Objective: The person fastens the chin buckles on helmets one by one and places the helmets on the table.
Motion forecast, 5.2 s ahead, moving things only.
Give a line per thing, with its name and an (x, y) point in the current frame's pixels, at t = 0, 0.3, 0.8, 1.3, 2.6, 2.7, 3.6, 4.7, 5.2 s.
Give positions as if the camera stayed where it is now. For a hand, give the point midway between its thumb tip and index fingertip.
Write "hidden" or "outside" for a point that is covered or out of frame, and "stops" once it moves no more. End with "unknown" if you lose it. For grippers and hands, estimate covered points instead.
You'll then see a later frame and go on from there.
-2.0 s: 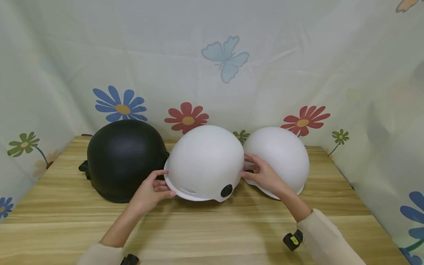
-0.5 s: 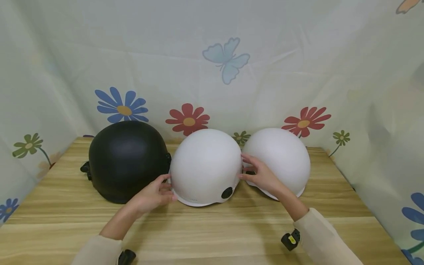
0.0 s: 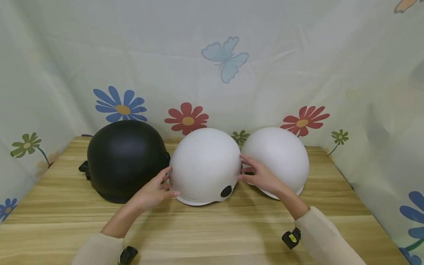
left hand: (173, 177) (175, 176) (176, 175) (174, 178) (122, 186) (113, 188) (94, 185) stops
right hand: (235, 164) (234, 161) (234, 159) (234, 165) (213, 184) (212, 185) (191, 193) (165, 182) (156, 172)

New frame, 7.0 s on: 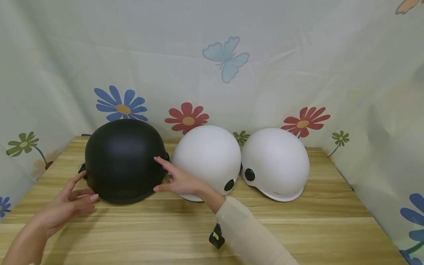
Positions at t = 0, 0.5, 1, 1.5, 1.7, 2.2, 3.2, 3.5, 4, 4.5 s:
black helmet: (125, 161) (121, 156) (124, 151) (124, 150) (124, 150) (123, 152) (125, 156) (121, 156) (119, 158) (118, 161)
left hand: (89, 181) (87, 174) (97, 168) (100, 166) (100, 165) (91, 164) (124, 177) (128, 188) (131, 195) (134, 201)
right hand: (152, 172) (155, 168) (157, 165) (159, 169) (159, 169) (161, 165) (163, 166) (164, 165) (158, 168) (157, 173)

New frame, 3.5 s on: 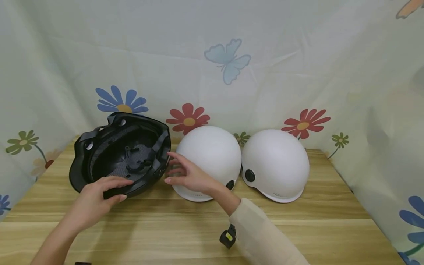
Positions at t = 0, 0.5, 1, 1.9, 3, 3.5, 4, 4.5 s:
black helmet: (122, 155) (120, 158) (119, 161) (120, 166) (122, 171) (120, 173) stops
left hand: (129, 188) (132, 195) (135, 200) (134, 199) (71, 150) (76, 153) (73, 157) (68, 159)
right hand: (165, 165) (159, 168) (158, 173) (161, 175) (167, 177) stops

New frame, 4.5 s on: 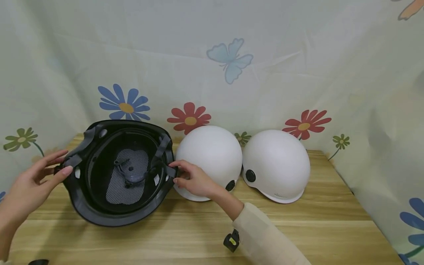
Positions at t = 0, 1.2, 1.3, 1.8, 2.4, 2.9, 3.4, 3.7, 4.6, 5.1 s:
left hand: (70, 157) (57, 154) (59, 154) (74, 155) (90, 162) (86, 159) (78, 163) (72, 168) (77, 173) (78, 173)
right hand: (169, 173) (169, 173) (169, 173) (169, 174) (169, 174) (168, 173) (167, 171) (166, 169) (167, 155) (153, 162)

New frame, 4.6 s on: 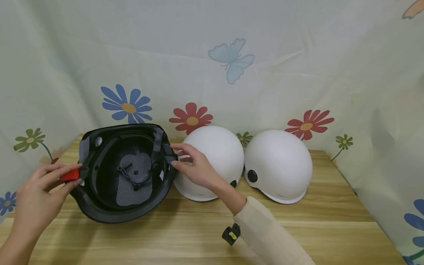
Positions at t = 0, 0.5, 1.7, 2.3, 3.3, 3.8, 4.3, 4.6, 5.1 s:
left hand: (78, 173) (79, 173) (86, 174) (87, 172) (85, 176) (86, 175) (86, 176) (88, 176) (107, 176)
right hand: (169, 155) (154, 163) (136, 182) (137, 184) (148, 175) (161, 173) (167, 173) (169, 177) (171, 181)

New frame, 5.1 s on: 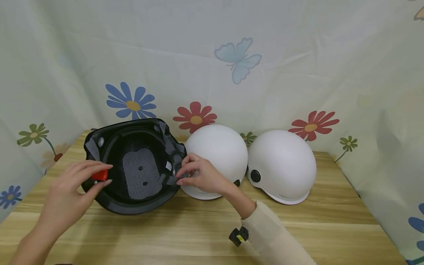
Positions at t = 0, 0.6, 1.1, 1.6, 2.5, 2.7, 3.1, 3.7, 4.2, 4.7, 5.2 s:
left hand: (113, 173) (120, 176) (119, 179) (124, 180) (128, 176) (129, 175) (132, 175) stops
right hand: (175, 180) (176, 173) (173, 177) (175, 177) (173, 177) (172, 176) (170, 176) (158, 175) (151, 174) stops

